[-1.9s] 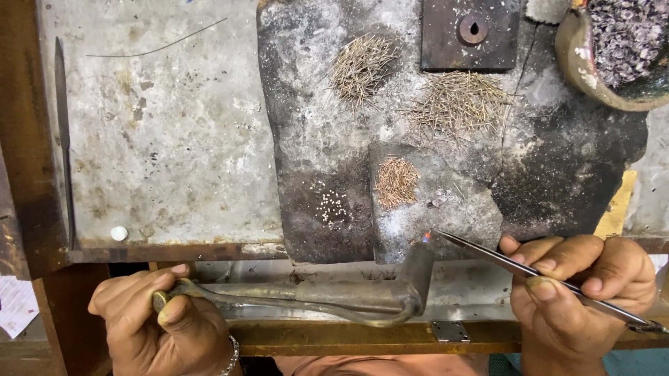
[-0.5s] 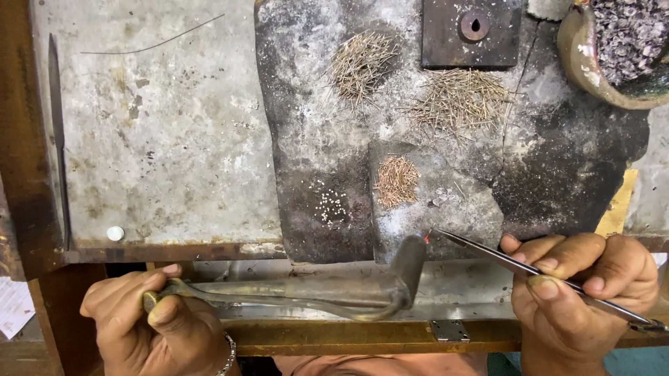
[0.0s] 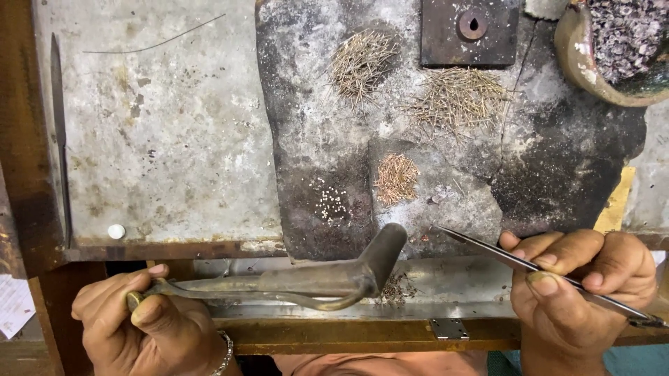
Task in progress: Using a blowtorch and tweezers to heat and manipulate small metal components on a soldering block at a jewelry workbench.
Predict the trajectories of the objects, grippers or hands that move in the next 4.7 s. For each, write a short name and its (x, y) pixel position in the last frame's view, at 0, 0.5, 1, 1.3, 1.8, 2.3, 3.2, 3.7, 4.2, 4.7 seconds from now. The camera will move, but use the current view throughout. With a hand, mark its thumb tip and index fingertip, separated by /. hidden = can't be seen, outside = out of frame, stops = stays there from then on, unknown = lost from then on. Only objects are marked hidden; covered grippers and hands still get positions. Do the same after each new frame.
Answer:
brass blowtorch: (280, 284) (276, 268) (254, 262) (258, 266) (255, 264) (283, 271) (298, 284) (294, 297) stops
long steel tweezers: (544, 275) (485, 334) (596, 317) (516, 289) (510, 286) (567, 263) (542, 286) (534, 291) stops
tiny metal component: (426, 237) (400, 289) hidden hidden hidden hidden hidden hidden hidden hidden
left hand: (139, 307)/(138, 289) (136, 304)/(135, 292) (122, 308)/(127, 294) (123, 310)/(125, 296) (122, 310)/(126, 295) (149, 303)/(146, 285) (173, 303)/(167, 286) (159, 302)/(154, 285) (164, 304)/(160, 282) (164, 304)/(159, 282)
right hand: (541, 276)/(588, 281) (452, 324)/(484, 331) (573, 310)/(619, 330) (520, 327)/(529, 291) (536, 367)/(513, 316) (555, 260)/(611, 267) (535, 285)/(579, 293) (527, 291)/(576, 303) (525, 296)/(574, 304) (528, 299)/(575, 305)

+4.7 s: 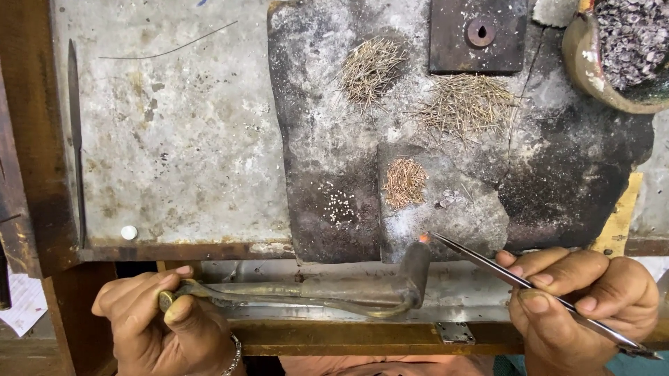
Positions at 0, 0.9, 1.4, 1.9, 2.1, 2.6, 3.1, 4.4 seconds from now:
brass blowtorch: (305, 295) (302, 294) (283, 287) (283, 268) (279, 262) (282, 259) (285, 263) (316, 274)
long steel tweezers: (540, 292) (539, 292) (540, 293) (487, 331) (496, 338) (558, 293) (554, 281) (552, 310)
tiny metal component: (424, 239) (424, 239) (424, 239) (396, 294) hidden hidden hidden hidden
left hand: (180, 300)/(174, 279) (174, 298)/(171, 282) (151, 305)/(149, 289) (150, 296)/(145, 284) (155, 300)/(150, 290) (160, 296)/(156, 278) (163, 293)/(159, 277) (201, 290)/(192, 277)
right hand: (536, 300)/(583, 306) (550, 314)/(584, 307) (576, 321)/(584, 310) (455, 326)/(489, 332) (468, 333)/(506, 343) (534, 286)/(597, 300) (541, 273)/(596, 284) (536, 325)/(603, 341)

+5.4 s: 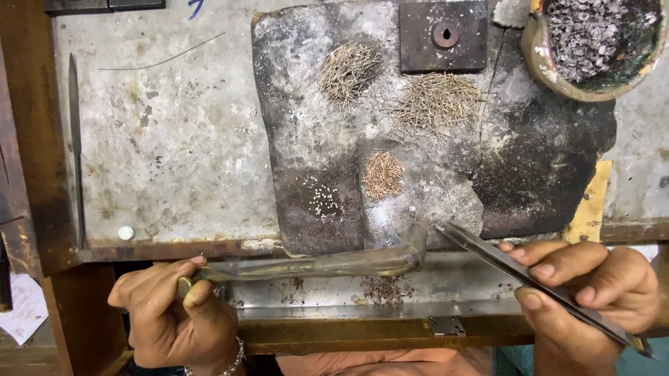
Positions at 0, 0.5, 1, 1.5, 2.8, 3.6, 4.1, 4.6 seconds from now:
brass blowtorch: (311, 266) (306, 280) (307, 276) (330, 261) (332, 259) (299, 277) (311, 277) (299, 278)
long steel tweezers: (541, 285) (537, 296) (516, 300) (538, 297) (525, 310) (490, 307) (498, 315) (491, 309)
left hand: (198, 281)/(191, 273) (190, 292)/(181, 278) (188, 290)/(181, 278) (215, 279)/(207, 270) (219, 277)/(212, 267) (179, 292)/(171, 280) (195, 293)/(189, 276) (182, 293)/(180, 282)
right hand: (531, 296)/(584, 295) (524, 304)/(582, 314) (513, 321)/(566, 329) (537, 305)/(591, 319) (523, 325)/(560, 343) (486, 340)/(525, 353) (491, 334)/(538, 347) (490, 338)/(531, 342)

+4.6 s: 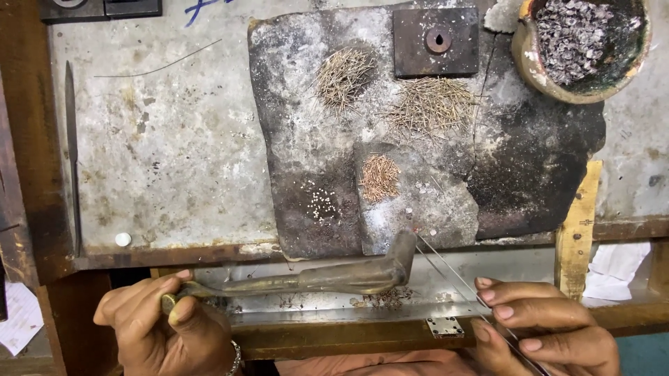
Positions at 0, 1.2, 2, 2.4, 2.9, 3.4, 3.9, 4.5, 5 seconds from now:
brass blowtorch: (297, 282) (309, 277) (288, 275) (284, 271) (279, 274) (290, 285) (289, 282) (276, 269) (311, 261)
long steel tweezers: (487, 310) (500, 312) (503, 306) (492, 303) (455, 298) (460, 315) (461, 304) (486, 298) (501, 300)
left hand: (180, 299)/(178, 288) (196, 297)/(185, 282) (170, 297)/(162, 285) (166, 295)/(159, 285) (158, 298)/(152, 288) (167, 304)/(163, 294) (170, 300)/(163, 291) (161, 300)/(152, 289) (195, 283)/(187, 273)
right hand: (488, 339)/(527, 341) (503, 331)/(554, 342) (499, 322)/(555, 332) (482, 321)/(543, 324) (483, 361)/(464, 330) (501, 375)/(481, 332) (500, 360)/(493, 334) (478, 310)/(538, 329) (491, 312)/(547, 325)

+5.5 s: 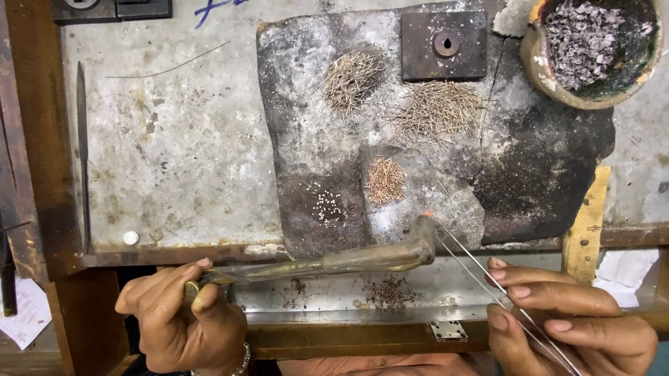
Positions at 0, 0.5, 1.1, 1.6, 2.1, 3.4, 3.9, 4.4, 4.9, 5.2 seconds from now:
brass blowtorch: (318, 264) (303, 264) (316, 269) (336, 267) (298, 269) (276, 270) (287, 268) (281, 267) (286, 266) (303, 258)
long steel tweezers: (509, 303) (503, 303) (501, 308) (507, 314) (515, 309) (538, 303) (554, 311) (549, 305) (546, 307) (515, 313)
left hand: (206, 287)/(197, 276) (193, 292)/(181, 277) (203, 293)/(193, 280) (223, 283)/(211, 271) (183, 296)/(173, 283) (155, 308)/(146, 294) (176, 294)/(164, 284) (174, 298)/(160, 287) (178, 294)/(168, 284) (197, 293)/(184, 279)
right hand: (501, 319)/(560, 325) (498, 322)/(561, 330) (501, 345)/(550, 349) (511, 338)/(532, 328) outside/(566, 355) (537, 322)/(574, 336) (550, 325)/(590, 343) (535, 316)/(577, 330) (530, 310)/(568, 338) outside/(571, 367)

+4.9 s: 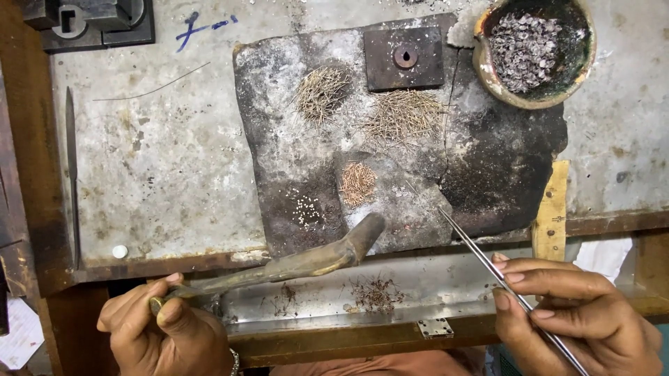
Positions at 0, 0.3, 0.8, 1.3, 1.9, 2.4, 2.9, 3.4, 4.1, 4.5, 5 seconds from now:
brass blowtorch: (272, 270) (288, 262) (274, 266) (282, 266) (290, 281) (284, 281) (279, 279) (282, 280) (288, 276) stops
long steel tweezers: (514, 292) (487, 300) (494, 276) (493, 278) (482, 289) stops
left hand: (166, 301)/(156, 293) (184, 298)/(172, 287) (162, 302)/(156, 295) (174, 299)/(166, 291) (172, 302)/(168, 293) (167, 306)/(165, 296) (164, 307)/(161, 297) (168, 303)/(165, 296) (172, 300)/(171, 290) stops
right hand: (502, 297)/(535, 320) (518, 361)/(537, 346) (488, 287)/(517, 296) (480, 283)/(509, 294) (480, 307)/(504, 304) (472, 301)/(504, 306) stops

